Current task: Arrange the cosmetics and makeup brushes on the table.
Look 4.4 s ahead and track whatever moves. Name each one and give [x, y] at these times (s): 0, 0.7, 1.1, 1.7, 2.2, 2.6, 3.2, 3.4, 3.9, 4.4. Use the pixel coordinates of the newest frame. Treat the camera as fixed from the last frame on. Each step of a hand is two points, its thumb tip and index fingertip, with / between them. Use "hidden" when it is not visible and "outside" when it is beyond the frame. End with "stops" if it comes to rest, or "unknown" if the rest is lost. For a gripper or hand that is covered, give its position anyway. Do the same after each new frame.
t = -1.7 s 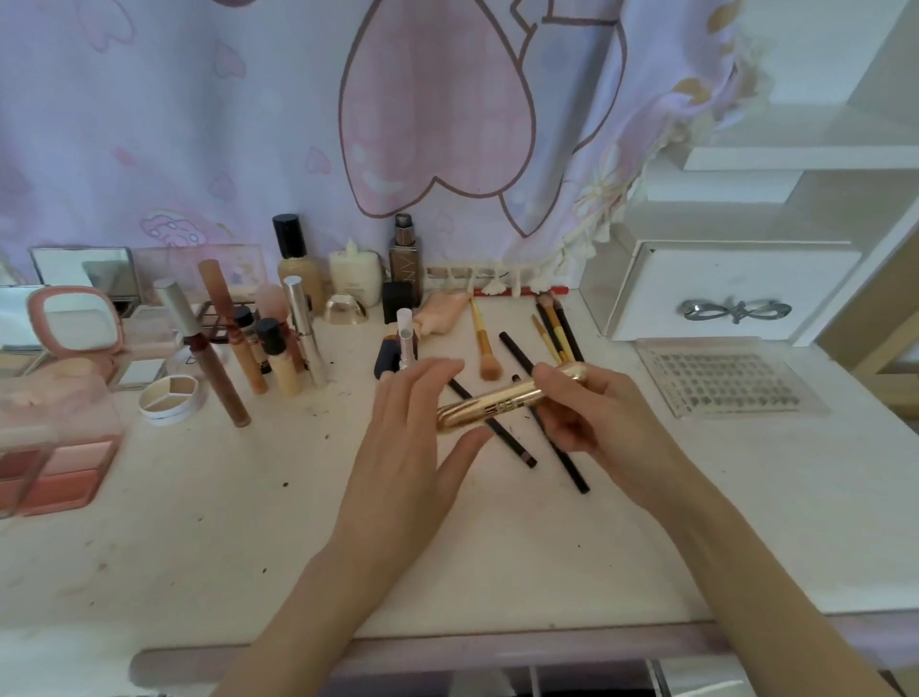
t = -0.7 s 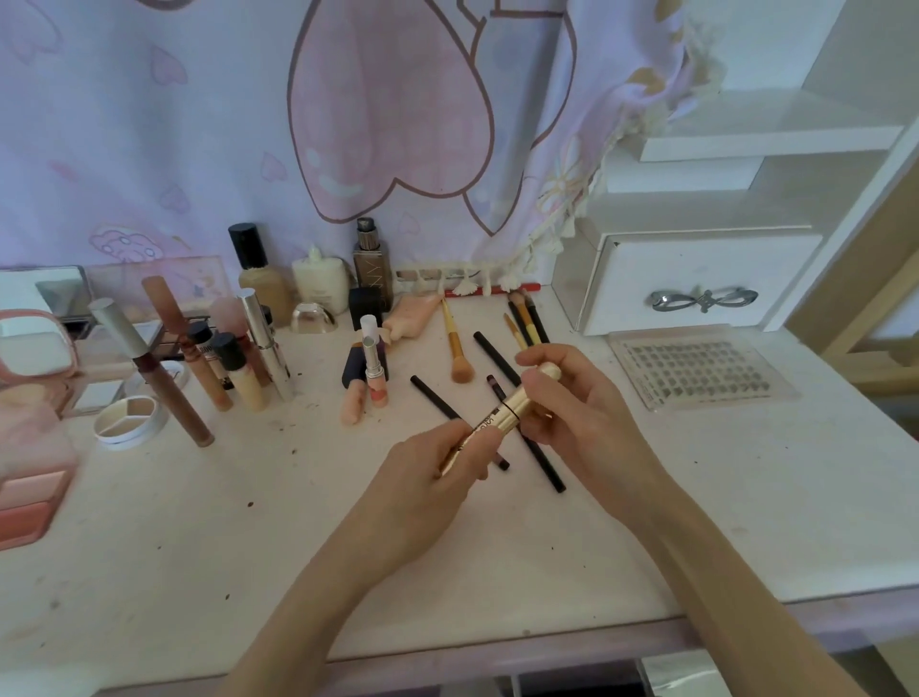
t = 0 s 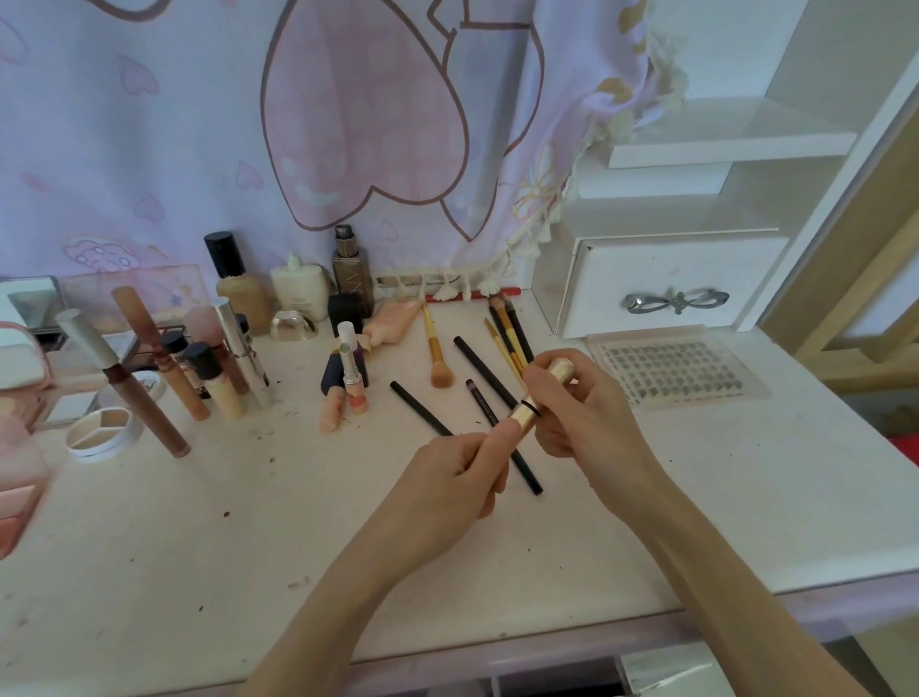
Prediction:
gold mascara tube: [517, 423] [526, 412] [542, 417] [540, 395] [601, 387] [601, 407] [590, 414] stops
left hand: [519, 417]/[499, 490] [531, 410]/[524, 480] [542, 414]/[537, 481] [538, 421]/[548, 437] [467, 444]/[459, 391] [431, 478]/[425, 396] [432, 478]/[428, 396] [433, 481]/[429, 394] [436, 470]/[428, 399] [428, 464]/[433, 442]
right hand: [520, 370]/[522, 382] [527, 369]/[536, 398] [555, 378]/[551, 380] [549, 406]/[529, 416] [590, 397]/[605, 414] [596, 404]/[615, 420] [530, 336]/[530, 342] [515, 321]/[516, 331] [516, 326]/[517, 328] [504, 317]/[522, 335]

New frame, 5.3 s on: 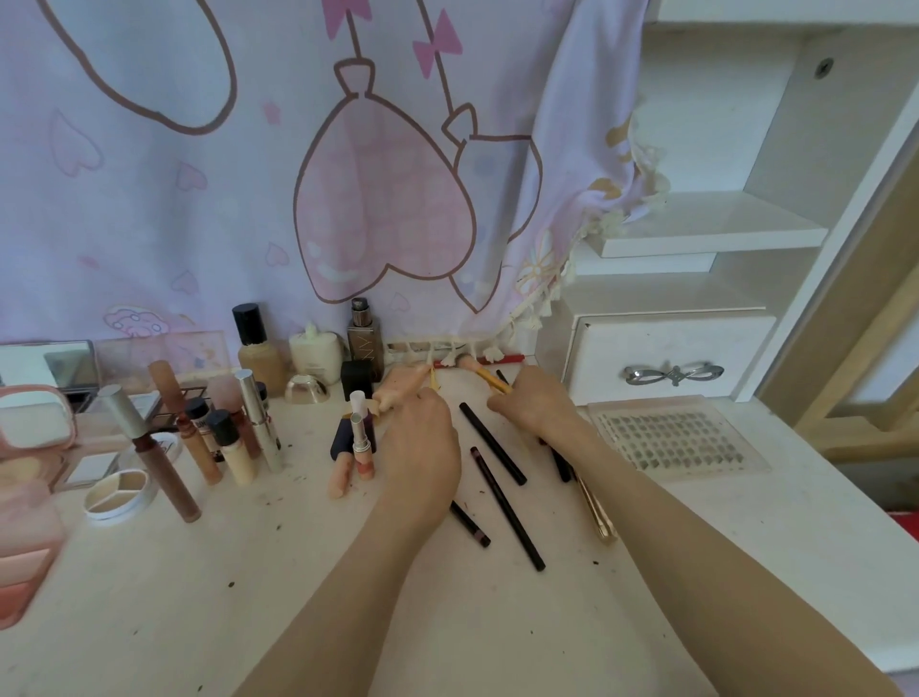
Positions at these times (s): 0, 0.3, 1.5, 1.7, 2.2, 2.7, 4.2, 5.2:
yellow brush with peach bristles: [434, 381] [465, 329] [611, 396] [617, 396] [511, 373] [238, 485] [162, 577] [203, 556]
yellow brush with dark bristles: [505, 388] [552, 340] [644, 384] [649, 384] [539, 368] [228, 493] [155, 588] [201, 565]
thin yellow brush: [522, 393] [528, 382] [615, 371] [623, 368] [517, 349] [227, 490] [140, 598] hidden
small black brush with gold ferrule: [518, 415] [518, 415] [540, 426] [540, 403] [471, 365] [189, 509] [120, 611] [167, 595]
left hand: [435, 412]/[430, 397] [437, 307]/[443, 302] [530, 405]/[534, 405] [533, 383]/[537, 385] [460, 333]/[476, 332] [180, 481]/[193, 453] [77, 619]/[97, 569] [150, 608]/[174, 560]
right hand: [493, 400]/[512, 403] [532, 353]/[529, 367] [614, 377]/[592, 395] [621, 377]/[597, 389] [511, 380]/[493, 398] [222, 511]/[208, 539] [167, 582]/[162, 557] [260, 568]/[231, 552]

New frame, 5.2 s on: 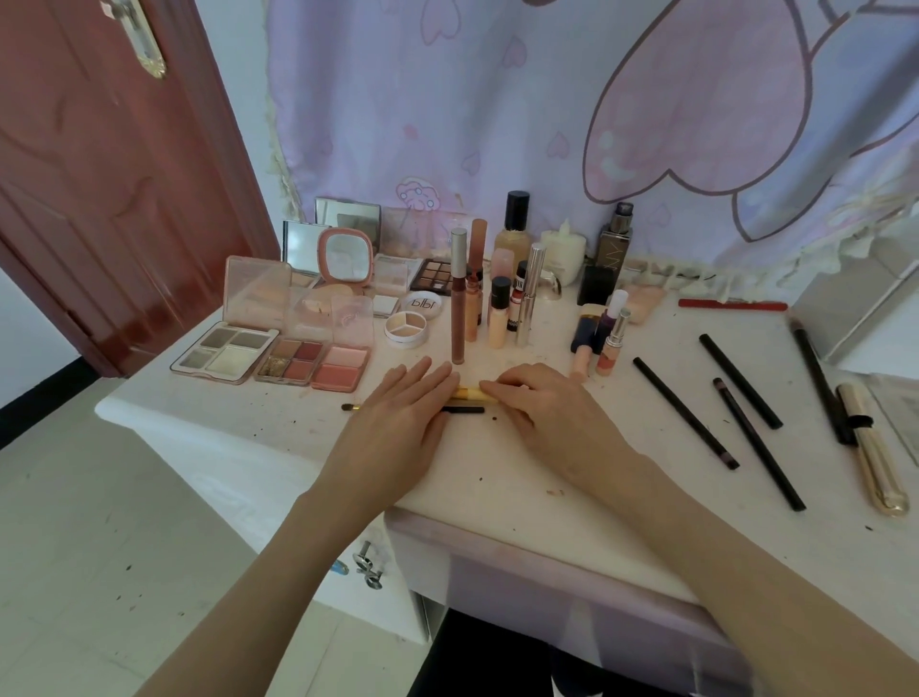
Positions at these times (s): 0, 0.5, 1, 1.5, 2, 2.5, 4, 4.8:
yellow brush with peach bristles: [468, 392] [475, 387] [487, 394] [459, 390] stops
yellow brush with dark bristles: [471, 397] [479, 396] [490, 400] [471, 404] stops
small black brush with gold ferrule: [448, 410] [457, 413] [466, 406] [429, 412] stops
black eyeliner pen: [741, 381] [741, 381] [741, 381] [741, 381] [740, 365] [797, 329] outside [908, 405]
long black makeup pencil: [821, 379] [821, 379] [821, 379] [821, 379] [821, 379] [821, 379] [821, 379] [804, 367]
left hand: [445, 412]/[449, 388] [455, 418]/[468, 359] [439, 399]/[486, 357] [618, 440]/[669, 413] [674, 418]/[726, 412] [759, 338]/[782, 304] [887, 425]/[877, 384] [817, 408]/[812, 404]
right hand: [508, 417]/[488, 396] [500, 431]/[492, 371] [508, 419]/[498, 366] [727, 417]/[719, 396] [750, 376]/[756, 381] [797, 348]/[780, 346] outside [847, 459]/[883, 457]

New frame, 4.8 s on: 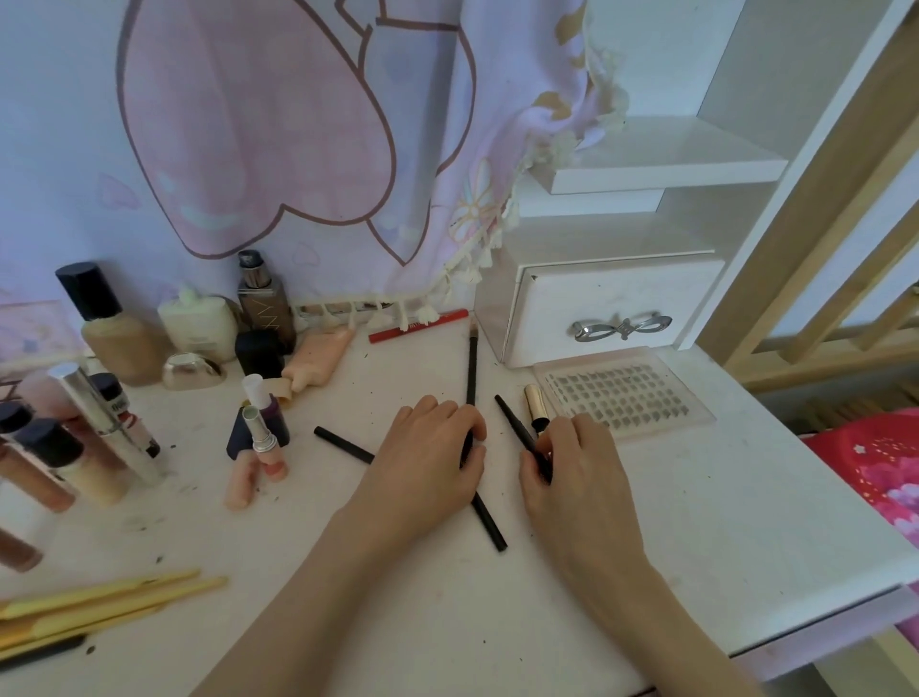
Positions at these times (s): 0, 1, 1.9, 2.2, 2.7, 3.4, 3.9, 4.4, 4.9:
black eyeliner pen: [526, 438] [547, 441] [533, 452] [527, 457] stops
long black makeup pencil: [471, 391] [467, 380] [467, 380] [459, 395] [485, 402] [503, 459] [538, 474] [521, 438] [529, 458]
clear pencil cap: hidden hidden hidden hidden hidden [430, 367] [439, 388] [469, 439] [496, 439]
left hand: [491, 431]/[491, 423] [475, 466]/[523, 427] [429, 384]/[446, 356] [412, 376]/[435, 344] [409, 340]/[413, 306] [414, 346]/[436, 336] [427, 352]/[445, 362] [481, 389]/[454, 383] [490, 425]/[497, 418]
right hand: [530, 464]/[547, 461] [564, 444]/[562, 437] [492, 373]/[501, 375] [467, 350]/[480, 348] [469, 350]/[496, 365] [452, 393]/[451, 434] [495, 399]/[478, 421] [477, 390]/[488, 361] [509, 426]/[496, 419]

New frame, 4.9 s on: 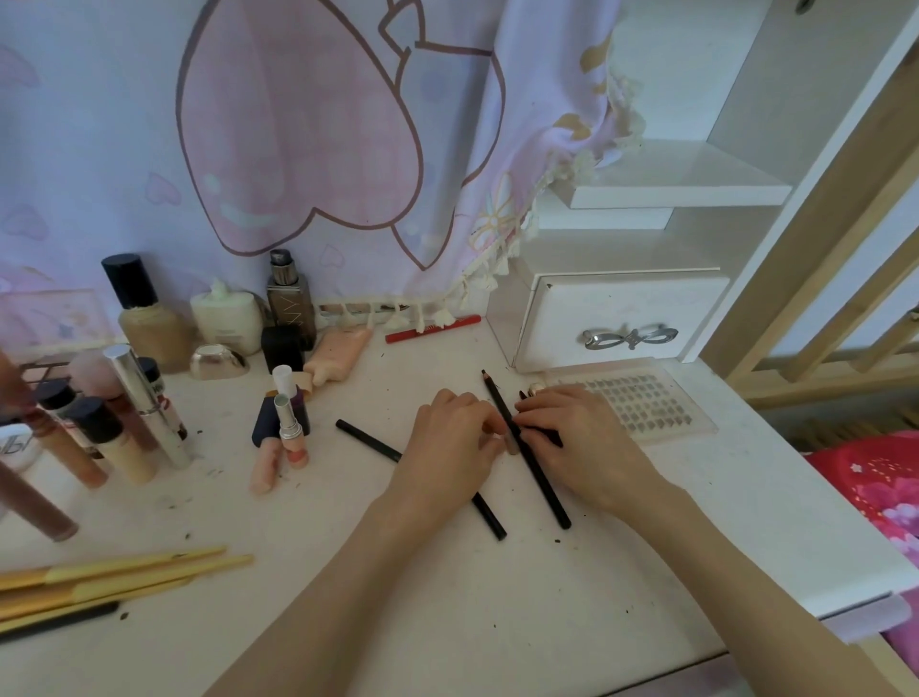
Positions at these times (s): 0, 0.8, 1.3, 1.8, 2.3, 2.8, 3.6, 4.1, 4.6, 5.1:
black liner pencil with pink band: [487, 513] [462, 482] [467, 370] [480, 338] [563, 315] [503, 417] [513, 434] [499, 436] stops
black liner pencil with pink band: [376, 444] [376, 444] [376, 444] [376, 444] [376, 444] [376, 444] [376, 444] [408, 464] [467, 381] [495, 371]
black pencil cap: hidden hidden hidden hidden [421, 355] [438, 396] [492, 439] stops
left hand: [503, 425]/[509, 419] [397, 380]/[437, 345] [435, 352]/[431, 317] [466, 367]/[462, 372] [424, 347]/[430, 386] [442, 388]/[437, 380] [498, 428]/[497, 410] [425, 359]/[444, 351] [443, 366]/[454, 358] [474, 381]/[466, 398]
right hand: [520, 426]/[507, 420] [455, 449]/[465, 440] [473, 367]/[467, 383] [494, 342]/[475, 356] [559, 324]/[549, 328] [477, 452]/[475, 422] [516, 457]/[512, 430] [413, 451]/[425, 430] [485, 362]/[483, 369] [487, 353]/[469, 373]

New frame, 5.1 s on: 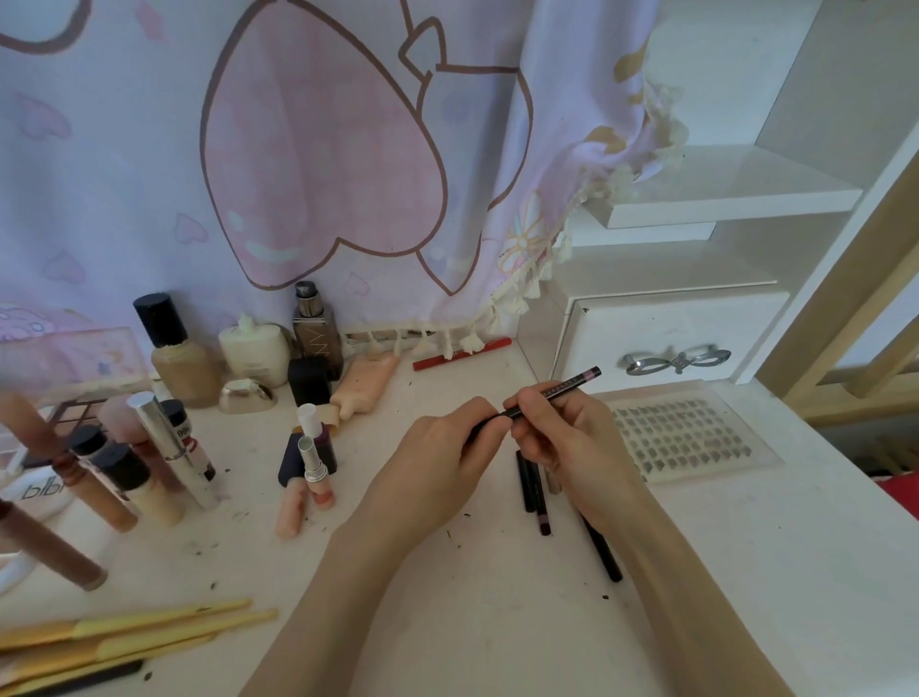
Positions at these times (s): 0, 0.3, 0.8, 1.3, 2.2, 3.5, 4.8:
black liner pencil with pink band: [528, 405] [528, 405] [561, 391] [511, 463] [535, 484] stops
red makeup pencil: [461, 354] [461, 354] [461, 354] [461, 354] [461, 354] [456, 369] [515, 412]
black pencil cap: hidden hidden [460, 428] [455, 439] [522, 477] stops
left hand: [507, 417]/[498, 435] [513, 419]/[498, 441] [490, 413]/[493, 436] [450, 428]/[443, 413] [507, 453]/[516, 440] [460, 445]/[448, 397] [517, 421]/[506, 428]
right hand: [520, 386]/[501, 409] [515, 388]/[501, 412] [548, 375]/[523, 392] [497, 467]/[490, 453] [548, 472]/[526, 465] [486, 360]/[473, 353] [544, 382]/[524, 397]

